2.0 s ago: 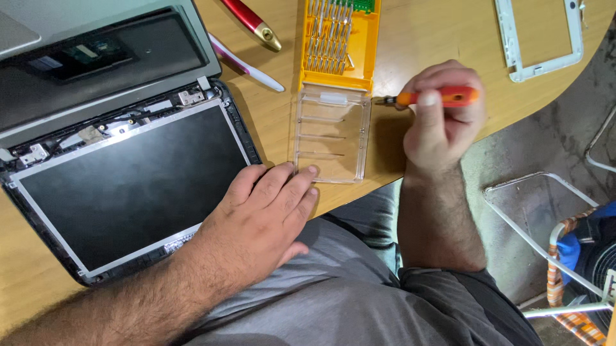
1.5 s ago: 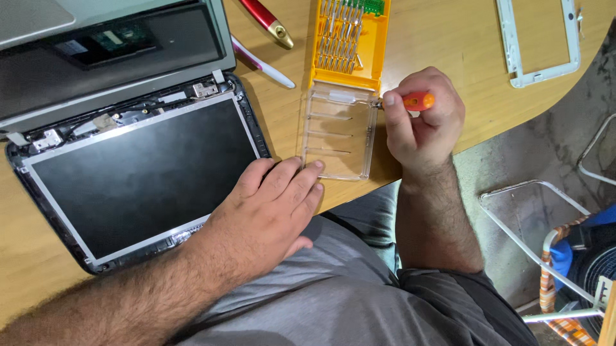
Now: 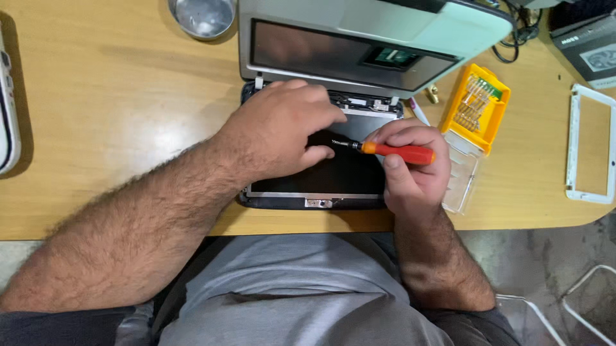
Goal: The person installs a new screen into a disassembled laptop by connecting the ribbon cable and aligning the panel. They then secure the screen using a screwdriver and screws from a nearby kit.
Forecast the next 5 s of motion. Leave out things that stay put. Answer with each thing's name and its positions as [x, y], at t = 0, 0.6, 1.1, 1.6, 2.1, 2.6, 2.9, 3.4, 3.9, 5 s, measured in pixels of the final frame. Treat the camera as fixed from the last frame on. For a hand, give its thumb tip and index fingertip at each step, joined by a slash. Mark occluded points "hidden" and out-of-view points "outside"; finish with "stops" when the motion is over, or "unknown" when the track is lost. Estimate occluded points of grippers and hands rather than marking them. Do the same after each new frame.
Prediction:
red and orange screwdriver: [387, 151] [381, 146] [383, 148] [390, 154] [393, 157] [386, 174] [387, 172] [455, 135] [433, 112] [427, 111]
left hand: [330, 158]/[342, 121] [328, 141]/[318, 136] [332, 148]/[331, 137] [339, 145]/[336, 143] [344, 147]/[341, 147] [347, 165]/[344, 163] [348, 165]/[341, 165] [345, 196]/[357, 156] [323, 217]/[347, 183] [325, 216]/[345, 183]
right hand: [391, 155]/[395, 143] [385, 150]/[390, 138] [386, 150]/[391, 140] [390, 157]/[395, 145] [395, 162]/[399, 149] [376, 186]/[422, 170] [393, 187]/[418, 159] [461, 141]/[500, 129] [437, 113]/[462, 102] [435, 111]/[453, 96]

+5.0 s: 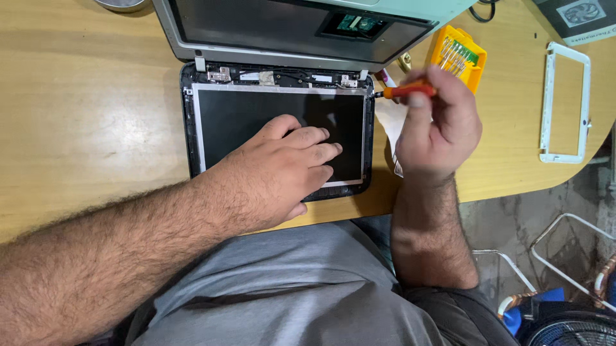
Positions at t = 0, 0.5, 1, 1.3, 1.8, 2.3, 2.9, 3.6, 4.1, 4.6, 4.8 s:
red and orange screwdriver: [401, 91] [402, 92] [402, 87] [400, 87] [401, 84] [402, 85] [402, 85] [403, 89] [406, 93] [372, 112] [363, 111]
left hand: [300, 212]/[318, 175] [298, 212]/[319, 178] [299, 218]/[320, 177] [295, 219]/[321, 176] [295, 219]/[323, 175] [305, 225]/[323, 174] [299, 153]/[328, 111] [280, 136]/[269, 134] [292, 123]/[281, 119] [294, 112]/[296, 118] [294, 111]/[295, 120]
right hand: [410, 90]/[429, 73] [423, 85]/[433, 94] [416, 75]/[436, 87] [413, 70]/[436, 92] [420, 80]/[431, 90] [420, 68]/[437, 87] [402, 82]/[430, 85] [401, 81]/[429, 86] [405, 89]/[436, 82] [383, 121]/[437, 100] [384, 118]/[437, 96]

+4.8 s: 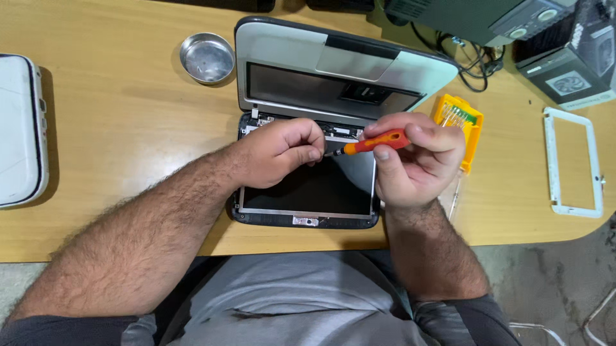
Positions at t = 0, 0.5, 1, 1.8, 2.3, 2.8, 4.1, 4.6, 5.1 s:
red and orange screwdriver: [367, 144] [365, 153] [364, 156] [315, 184] [240, 206] [239, 207] [231, 210] [221, 215] [228, 210]
left hand: [319, 149]/[320, 156] [320, 154]/[318, 160] [321, 155]/[318, 160] [246, 154]/[234, 153] [246, 187]/[234, 164] [252, 190]/[242, 160] [253, 192]/[240, 165] [236, 175]/[242, 163] [246, 179]/[243, 163]
right hand: [382, 149]/[416, 134] [371, 161]/[406, 146] [368, 168]/[405, 153] [323, 200]/[349, 180] [252, 215]/[248, 198] [250, 217]/[250, 200] [233, 222]/[253, 211] [234, 221]/[235, 216] [238, 222]/[241, 214]

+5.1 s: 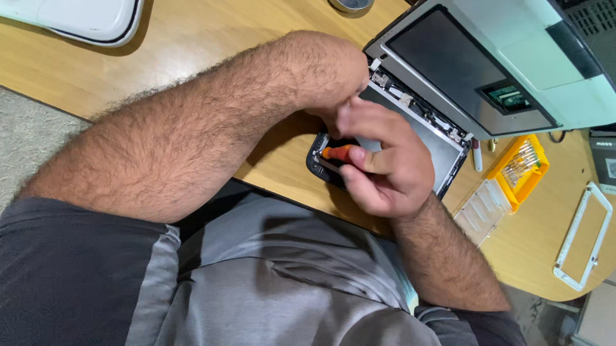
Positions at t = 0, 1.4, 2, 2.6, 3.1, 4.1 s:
red and orange screwdriver: [337, 153] [338, 151] [341, 150] [341, 156] [607, 267] [581, 251]
left hand: [332, 126]/[331, 108] [333, 137]/[332, 112] [335, 141]/[327, 117] [336, 130]/[326, 115] [322, 130]/[315, 107] [423, 256]/[473, 239]
right hand: [338, 169]/[355, 163] [329, 158]/[354, 152] [330, 160]/[361, 152] [329, 166]/[342, 161] [603, 273]/outside [586, 255]/[605, 260]

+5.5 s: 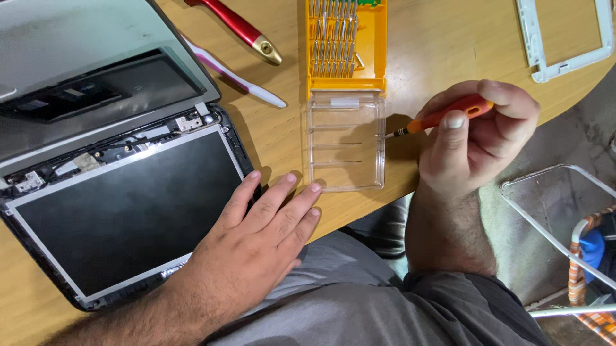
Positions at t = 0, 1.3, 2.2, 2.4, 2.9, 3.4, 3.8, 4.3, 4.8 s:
red and orange screwdriver: [438, 118] [348, 213] [346, 248] [342, 259] [335, 290] [336, 292] [337, 289] [295, 270] [272, 250]
left hand: [304, 250]/[317, 210] [289, 261]/[283, 232] [282, 254]/[276, 254] [282, 254]/[276, 254] [288, 258]/[280, 252] [286, 261]/[276, 256] [280, 262]/[268, 258] [227, 251]/[234, 228] [222, 238]/[234, 236]
right hand: [459, 114]/[485, 93] [383, 219]/[403, 184] [373, 270]/[414, 239] [364, 281]/[409, 254] [355, 311]/[379, 301] [356, 312]/[398, 305] [361, 311]/[405, 300] [308, 272]/[335, 283] [288, 242]/[297, 263]

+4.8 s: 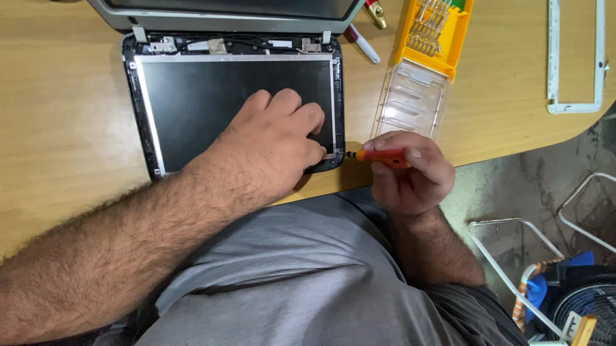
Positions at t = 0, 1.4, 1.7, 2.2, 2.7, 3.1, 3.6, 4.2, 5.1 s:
red and orange screwdriver: [376, 156] [357, 162] [355, 160] [359, 153] [360, 153] [360, 154] [358, 158] [361, 153] [445, 156]
left hand: [299, 158]/[308, 159] [299, 159]/[306, 159] [301, 161]/[311, 157] [304, 158]/[310, 157] [302, 158]/[312, 159] [300, 157]/[312, 157] [304, 156]/[309, 158] [296, 160]/[307, 157] [318, 165]/[344, 152]
right hand: [381, 158]/[414, 157] [346, 175]/[373, 170] [353, 164]/[368, 167] [360, 161]/[380, 153] [351, 158]/[381, 159] [359, 156]/[379, 157] [355, 161]/[379, 172] [352, 157]/[383, 160] [449, 171]/[491, 169]

